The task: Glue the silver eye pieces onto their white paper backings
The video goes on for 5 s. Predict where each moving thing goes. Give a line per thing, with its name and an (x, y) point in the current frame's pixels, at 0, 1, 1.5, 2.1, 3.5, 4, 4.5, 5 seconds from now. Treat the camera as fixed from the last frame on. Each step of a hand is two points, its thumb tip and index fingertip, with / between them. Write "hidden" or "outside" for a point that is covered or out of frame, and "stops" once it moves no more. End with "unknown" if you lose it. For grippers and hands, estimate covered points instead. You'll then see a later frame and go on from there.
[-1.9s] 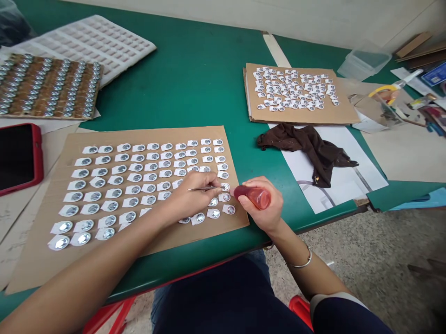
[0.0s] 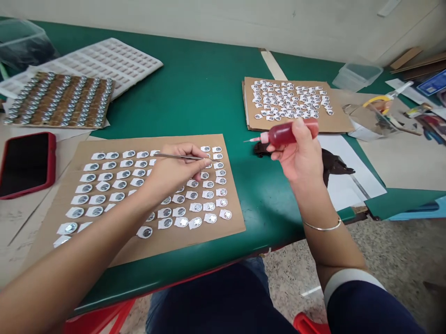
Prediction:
red glue squeeze bottle: (287, 134) (253, 143) (240, 153) (231, 160) (233, 158) (235, 159) (233, 164) (250, 173)
metal tweezers: (181, 157) (205, 187) (218, 202) (221, 211) (220, 210) (211, 185) (204, 177) (206, 171)
left hand: (214, 161)/(208, 161) (215, 184)/(218, 185) (210, 197)/(217, 199) (216, 197)/(222, 201) (213, 196)/(221, 200) (216, 186)/(216, 191) (221, 179)/(217, 183) (218, 178)/(216, 179)
right hand: (296, 119)/(279, 127) (255, 131)/(253, 138) (230, 151)/(236, 150) (215, 164)/(226, 159) (218, 162)/(228, 157) (220, 164)/(230, 159) (219, 169)/(229, 162) (238, 175)/(246, 168)

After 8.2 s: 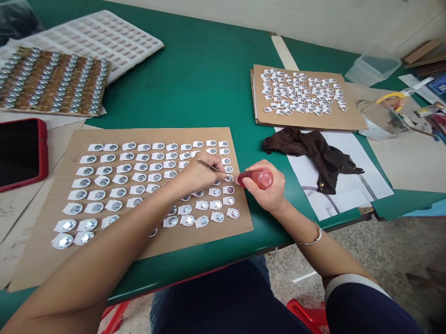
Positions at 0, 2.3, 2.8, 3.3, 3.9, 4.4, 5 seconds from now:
red glue squeeze bottle: (257, 178) hidden hidden (286, 172) (270, 184) (278, 142) (257, 135)
metal tweezers: (212, 167) hidden hidden (96, 111) (115, 121) (63, 82) (188, 161)

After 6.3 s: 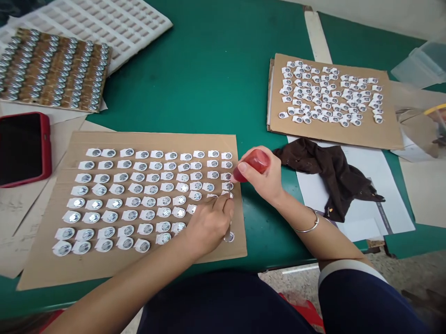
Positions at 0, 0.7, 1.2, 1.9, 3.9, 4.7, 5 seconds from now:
red glue squeeze bottle: (252, 164) (244, 174) (244, 173) (244, 172) (264, 196) (258, 192) (258, 193)
metal tweezers: (229, 218) (234, 224) (234, 224) (234, 225) (212, 179) (212, 183) (211, 184)
left hand: (224, 209)/(230, 209) (228, 210)/(233, 209) (227, 209)/(233, 207) (228, 209)/(232, 210) (221, 187)/(221, 189) (223, 189)/(220, 193) (223, 189)/(220, 193)
right hand: (237, 166)/(244, 161) (227, 179)/(237, 171) (227, 177)/(236, 169) (227, 177)/(237, 169) (258, 193)/(263, 183) (248, 190)/(257, 182) (247, 191)/(256, 183)

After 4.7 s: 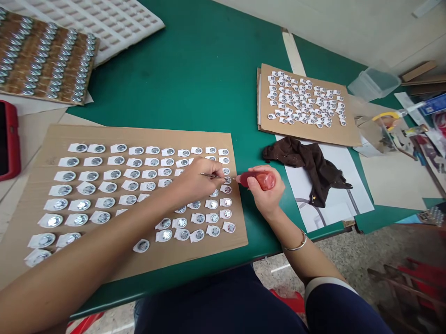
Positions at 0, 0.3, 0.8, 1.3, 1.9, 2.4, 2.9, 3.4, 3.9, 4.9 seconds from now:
red glue squeeze bottle: (258, 180) (258, 181) (257, 182) (257, 183) (262, 185) (258, 184) (257, 184) (256, 184) (261, 178) (258, 143)
right hand: (248, 179)/(256, 171) (248, 180)/(256, 172) (246, 181)/(255, 174) (245, 181)/(254, 174) (251, 183)/(259, 175) (247, 182)/(255, 175) (245, 183)/(254, 176) (244, 184)/(252, 176) (259, 171)/(258, 169) (260, 132)/(257, 136)

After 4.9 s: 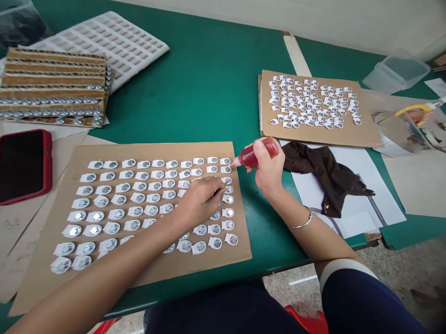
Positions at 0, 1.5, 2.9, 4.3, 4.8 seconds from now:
red glue squeeze bottle: (256, 153) (241, 166) (242, 166) (245, 166) (249, 173)
metal tweezers: (217, 192) (230, 211) (228, 214) (228, 212) (216, 187)
left hand: (220, 191)/(225, 195) (223, 202)/(228, 208) (222, 203)/(228, 209) (220, 203)/(227, 208) (222, 188)/(218, 195)
right hand: (256, 143)/(255, 146) (225, 169)/(237, 162) (226, 170)/(237, 164) (228, 170)/(241, 163) (233, 177)/(243, 163)

